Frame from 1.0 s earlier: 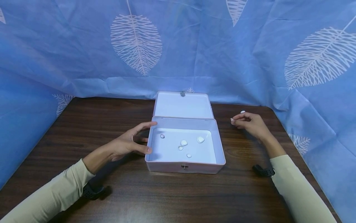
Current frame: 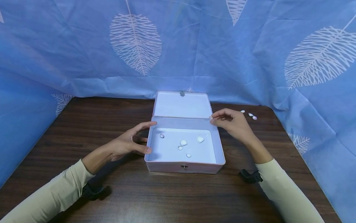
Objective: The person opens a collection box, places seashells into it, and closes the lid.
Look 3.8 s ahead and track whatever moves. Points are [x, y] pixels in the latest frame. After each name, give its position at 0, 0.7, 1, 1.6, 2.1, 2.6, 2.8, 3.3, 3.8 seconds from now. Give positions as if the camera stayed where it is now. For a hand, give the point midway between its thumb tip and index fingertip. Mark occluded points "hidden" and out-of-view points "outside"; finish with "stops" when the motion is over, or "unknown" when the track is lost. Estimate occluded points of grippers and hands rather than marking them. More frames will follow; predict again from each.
tiny pale seashell: [211, 118] [194, 138] [195, 131] stops
right hand: [215, 119] [204, 126] [206, 126] [228, 119] [247, 116] [257, 116] [260, 116] [260, 118] [259, 119]

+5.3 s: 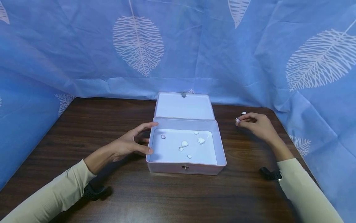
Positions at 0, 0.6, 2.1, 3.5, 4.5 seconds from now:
white and purple seashell: [238, 120] [224, 120] [198, 152] stops
right hand: [241, 121] [227, 122] [206, 130] [238, 121] [255, 119]

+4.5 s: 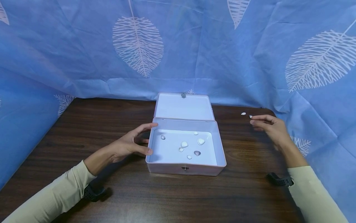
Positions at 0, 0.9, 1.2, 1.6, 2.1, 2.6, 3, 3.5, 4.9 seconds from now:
small white seashell: [251, 116] [251, 116] [251, 116] [252, 117] [252, 117] [252, 117] [247, 118] [238, 119] [210, 124]
right hand: [255, 119] [260, 120] [259, 119] [257, 117] [256, 118] [257, 118] [252, 119] [242, 121] [215, 126]

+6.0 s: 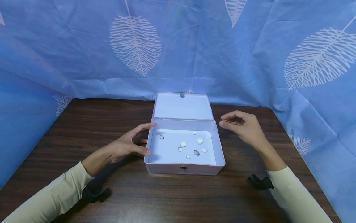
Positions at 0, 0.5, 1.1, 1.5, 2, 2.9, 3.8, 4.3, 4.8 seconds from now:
white and brown seashell: [244, 112] [244, 112] [244, 112] [244, 112] [242, 113] [242, 112] [242, 113] [242, 114] [235, 114]
right hand: [225, 121] [242, 111] [249, 110] [251, 112] [248, 114] [249, 114] [248, 114] [248, 114] [241, 115]

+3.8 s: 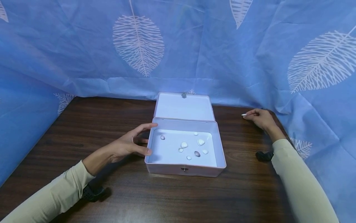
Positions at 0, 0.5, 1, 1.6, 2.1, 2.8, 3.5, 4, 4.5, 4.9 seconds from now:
white and brown seashell: [244, 115] [244, 115] [237, 116] [224, 115] [217, 119] [200, 130] [190, 141] stops
left hand: [158, 138] [159, 137] [158, 137] [158, 137] [158, 137] [159, 137] [159, 136] [150, 109] [156, 102] [159, 101]
right hand: [250, 115] [250, 116] [243, 117] [229, 117] [223, 121] [206, 132] [209, 128] [223, 108] [223, 102] [219, 103]

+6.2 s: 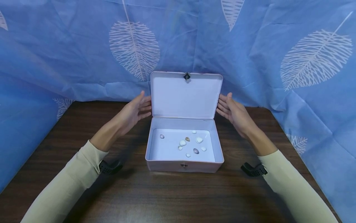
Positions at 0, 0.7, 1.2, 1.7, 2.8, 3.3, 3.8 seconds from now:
left hand: [153, 93] [152, 94] [151, 96] [151, 98] [152, 110] [152, 115] [152, 118]
right hand: [227, 93] [230, 95] [230, 97] [230, 101] [227, 111] [226, 115] [222, 119]

